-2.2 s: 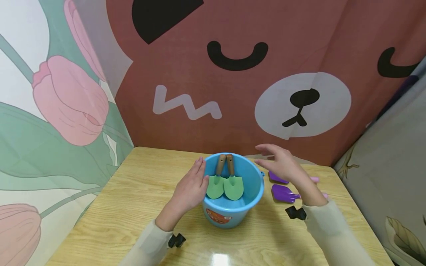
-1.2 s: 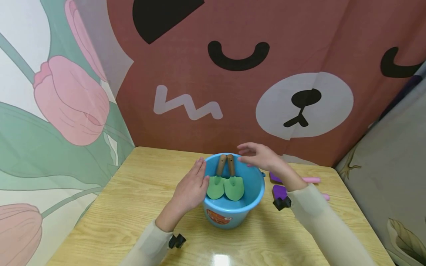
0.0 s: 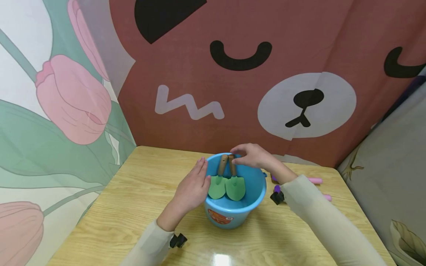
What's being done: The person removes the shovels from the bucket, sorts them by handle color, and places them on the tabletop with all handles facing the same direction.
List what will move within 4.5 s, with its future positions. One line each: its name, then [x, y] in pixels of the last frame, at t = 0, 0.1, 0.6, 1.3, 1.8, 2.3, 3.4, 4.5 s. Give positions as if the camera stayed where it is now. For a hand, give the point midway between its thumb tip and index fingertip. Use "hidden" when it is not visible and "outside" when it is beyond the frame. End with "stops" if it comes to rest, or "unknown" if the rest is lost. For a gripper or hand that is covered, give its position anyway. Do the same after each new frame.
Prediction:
right hand: [234, 157] [233, 157] [233, 158] [233, 159] [233, 160] [233, 161] [226, 165] [231, 165]

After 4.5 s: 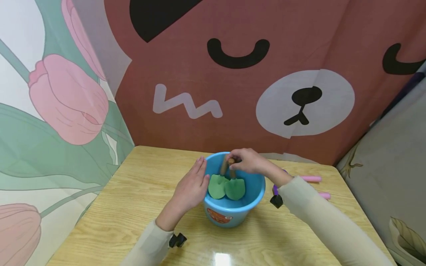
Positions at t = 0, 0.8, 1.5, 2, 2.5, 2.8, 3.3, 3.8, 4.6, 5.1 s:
green shovel with wooden handle: [234, 180] [231, 176] [241, 174] [245, 176] [244, 174] [245, 170] [249, 161] [257, 154] [282, 149] [302, 157]
right hand: [230, 164] [233, 158] [243, 155] [248, 157] [248, 155] [251, 151] [257, 141] [271, 132] [310, 129] [335, 140]

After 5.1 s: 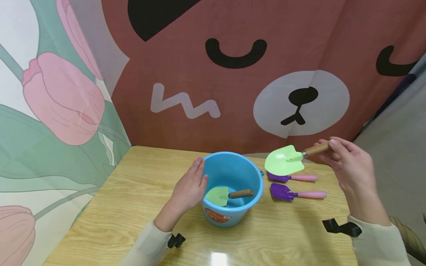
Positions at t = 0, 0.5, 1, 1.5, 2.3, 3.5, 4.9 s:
green shovel with wooden handle: [299, 157] [310, 171] [315, 185] [313, 195] [307, 205] [301, 214] [301, 215]
right hand: [332, 140] [343, 157] [346, 174] [340, 186] [333, 197] [325, 206] unknown

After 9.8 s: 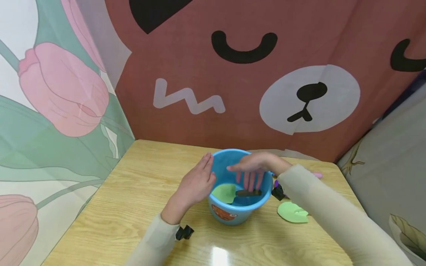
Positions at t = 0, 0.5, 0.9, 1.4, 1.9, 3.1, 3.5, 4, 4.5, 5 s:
green shovel with wooden handle: [236, 194] [236, 194] [236, 194] [236, 194] [237, 198] [235, 185] [234, 184] [236, 175] [240, 171] [241, 169]
right hand: [235, 176] [234, 176] [234, 175] [234, 176] [234, 185] [239, 177] [239, 172] [240, 157] [245, 146] [249, 139]

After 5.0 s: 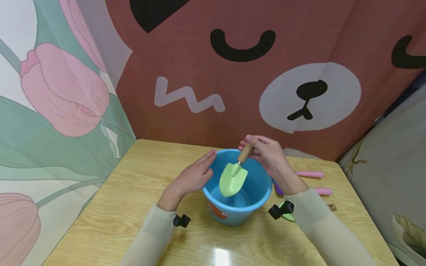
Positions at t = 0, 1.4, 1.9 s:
green shovel with wooden handle: [238, 166] [264, 154] [273, 153]
right hand: [247, 137] [283, 130] [295, 129]

